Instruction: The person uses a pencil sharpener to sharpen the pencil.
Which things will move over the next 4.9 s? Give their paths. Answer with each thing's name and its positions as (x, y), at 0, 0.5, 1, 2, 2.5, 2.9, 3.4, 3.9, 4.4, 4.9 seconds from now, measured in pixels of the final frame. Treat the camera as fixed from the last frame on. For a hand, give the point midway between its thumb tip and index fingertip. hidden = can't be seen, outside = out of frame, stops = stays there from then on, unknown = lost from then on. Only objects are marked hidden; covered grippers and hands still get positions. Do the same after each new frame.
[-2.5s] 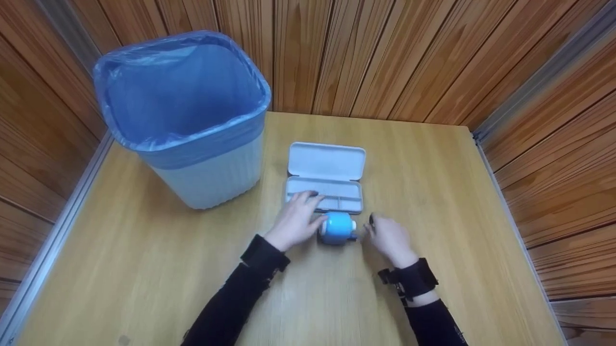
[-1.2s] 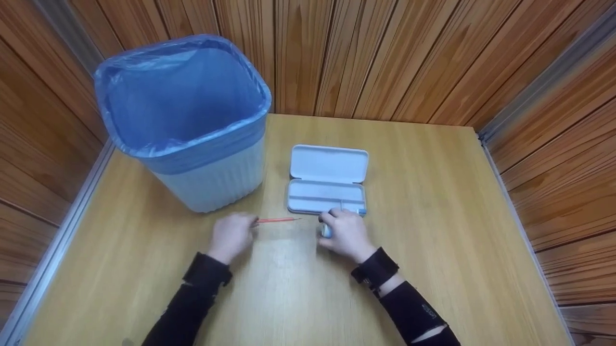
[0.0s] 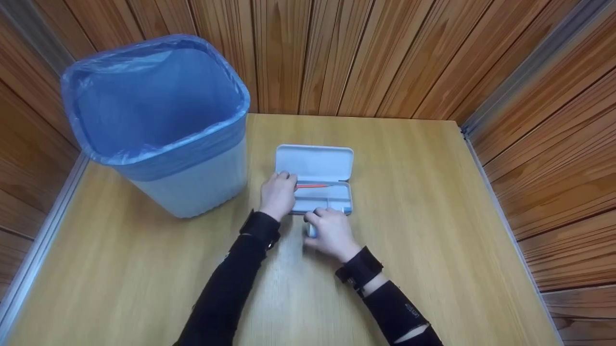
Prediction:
clear plastic shavings drawer: hidden hidden hidden (310, 236) (308, 234) (308, 234) (289, 232) (303, 216) (324, 218) (336, 217)
left hand: (297, 187) (300, 189) (296, 194) (317, 236) (319, 235) (318, 237) (289, 234) (301, 220) (310, 209) (181, 145)
right hand: (312, 231) (312, 231) (312, 231) (327, 229) (326, 230) (327, 231) (326, 232) (325, 220) (331, 220) (343, 218)

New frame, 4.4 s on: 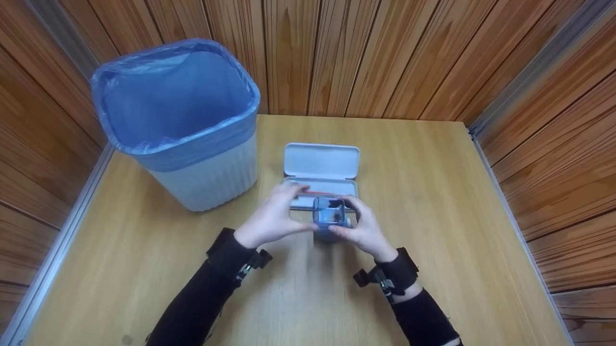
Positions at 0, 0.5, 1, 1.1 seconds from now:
trash bin with blue liner: (185, 129) (185, 128) (204, 129) (211, 130)
left hand: (315, 201) (196, 138) (198, 147) (201, 147)

